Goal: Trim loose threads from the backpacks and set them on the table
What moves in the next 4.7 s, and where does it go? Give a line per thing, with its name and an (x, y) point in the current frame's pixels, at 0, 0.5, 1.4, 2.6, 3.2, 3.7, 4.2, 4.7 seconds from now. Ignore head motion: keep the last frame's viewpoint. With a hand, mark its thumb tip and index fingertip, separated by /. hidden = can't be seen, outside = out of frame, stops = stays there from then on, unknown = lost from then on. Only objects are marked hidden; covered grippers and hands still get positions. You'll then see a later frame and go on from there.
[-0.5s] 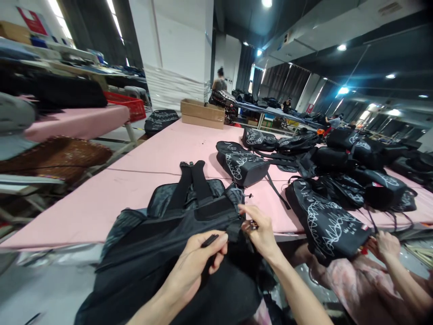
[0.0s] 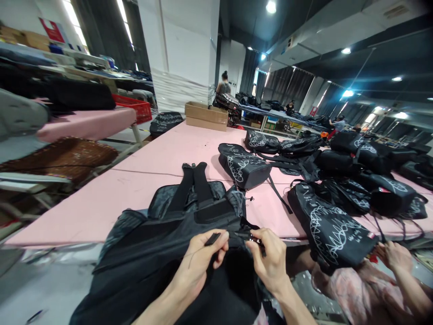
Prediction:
black and grey camouflage backpack: (176, 260) (175, 261) (187, 252) (189, 251) (191, 255) (193, 257) stops
small thread snips: (254, 238) (248, 237) (254, 235) (254, 231) (277, 228) (263, 239) (265, 243) (277, 240)
left hand: (233, 231)/(228, 245) (236, 237)/(231, 246) (237, 234)/(235, 239) (247, 232)/(243, 232) (247, 233)/(243, 239) (251, 237)/(246, 240) (263, 255)/(257, 251) (262, 243)/(255, 246)
right hand: (252, 239)/(249, 237) (252, 239)/(249, 241) (243, 232)/(246, 246) (261, 237)/(258, 233) (274, 232)/(270, 231) (266, 241)/(262, 241) (266, 244)/(262, 242) (279, 242)/(275, 241)

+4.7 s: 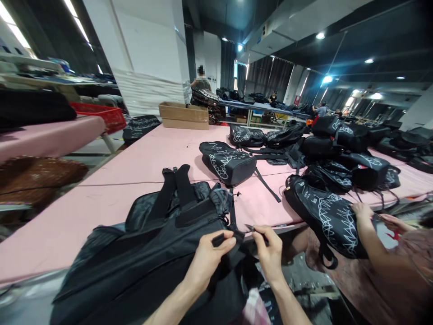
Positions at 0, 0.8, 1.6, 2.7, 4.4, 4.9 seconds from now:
black and grey camouflage backpack: (156, 266) (159, 252) (156, 254) (166, 257) (162, 258) (169, 251)
small thread snips: (254, 230) (256, 225) (249, 235) (262, 233) (250, 214) (247, 227)
left hand: (236, 237)/(232, 241) (238, 231)/(239, 230) (238, 230)/(238, 230) (249, 236)/(249, 235) (78, 275)/(88, 281) unknown
right hand: (256, 232)/(253, 232) (251, 232)/(253, 222) (250, 237)/(246, 235) (261, 238)/(261, 227) (237, 213)/(235, 213) (230, 230)/(229, 213)

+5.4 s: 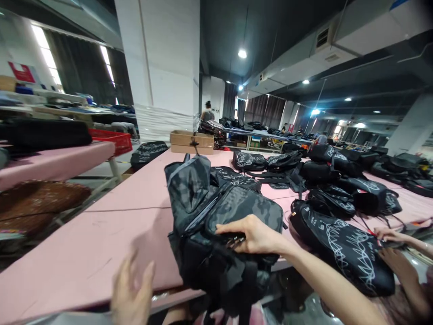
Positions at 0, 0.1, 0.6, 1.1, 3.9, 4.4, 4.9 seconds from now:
black and grey camouflage backpack: (220, 230) (220, 233) (224, 225) (223, 227) (212, 246) (224, 269) (202, 308)
small thread snips: (236, 241) (236, 230) (292, 283) (288, 259) (323, 283) (299, 231) (242, 249)
left hand: (171, 265)/(163, 244) (193, 244)/(200, 223) (235, 214)/(237, 211) (243, 207)/(235, 210) unknown
right hand: (234, 246)/(211, 231) (231, 242)/(214, 232) (272, 280)/(259, 279) (273, 256)/(268, 252) (301, 287)/(281, 270) (283, 223)/(279, 210) (236, 253)/(236, 242)

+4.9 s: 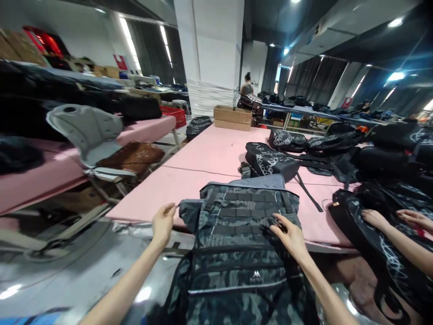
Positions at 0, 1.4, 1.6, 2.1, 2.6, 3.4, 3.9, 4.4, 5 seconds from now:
black and grey camouflage backpack: (240, 257) (232, 238) (232, 239) (237, 242) (236, 235) (238, 241) (239, 242) (240, 244) (249, 229)
small thread snips: (278, 224) (215, 201) (228, 196) (229, 191) (240, 182) (228, 198) (236, 200) (227, 207) (304, 205)
right hand: (272, 225)/(272, 216) (217, 202)/(217, 202) (219, 202)/(223, 195) (223, 191)/(223, 193) (229, 184)/(232, 189) (226, 201)/(226, 196) (235, 200)/(234, 196) (226, 210)/(226, 208) (298, 204)/(298, 199)

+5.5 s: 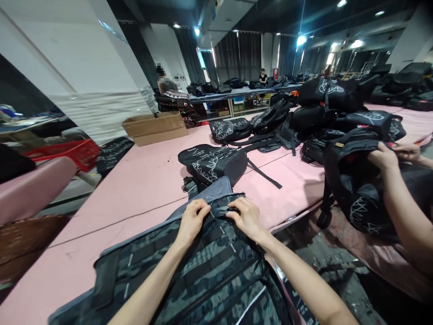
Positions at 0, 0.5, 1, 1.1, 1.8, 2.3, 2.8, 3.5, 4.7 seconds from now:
small thread snips: (229, 209) (255, 205) (236, 221) (236, 222) (235, 221) (251, 233) (246, 217) (232, 206) (230, 207)
left hand: (209, 207)/(207, 213) (220, 225)/(221, 230) (227, 227)/(224, 226) (227, 227)/(224, 227) (227, 227)/(225, 228) (230, 220)/(233, 219) (214, 207)/(214, 209) (215, 208)/(216, 210) (221, 209)/(222, 211)
right hand: (228, 213)/(228, 208) (250, 205)/(248, 203) (240, 221)/(240, 221) (240, 221)/(240, 221) (239, 221)/(238, 221) (249, 236)/(246, 233) (243, 221)/(242, 217) (231, 207)/(230, 204) (237, 206)/(235, 205)

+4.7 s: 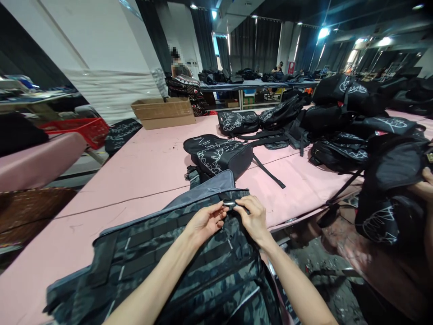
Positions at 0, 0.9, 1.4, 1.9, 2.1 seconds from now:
black and grey camouflage backpack: (188, 269) hidden hidden outside outside
small thread snips: (232, 204) (261, 202) (250, 227) (231, 273) (231, 267)
right hand: (239, 204)/(238, 202) (249, 202)/(249, 202) unknown

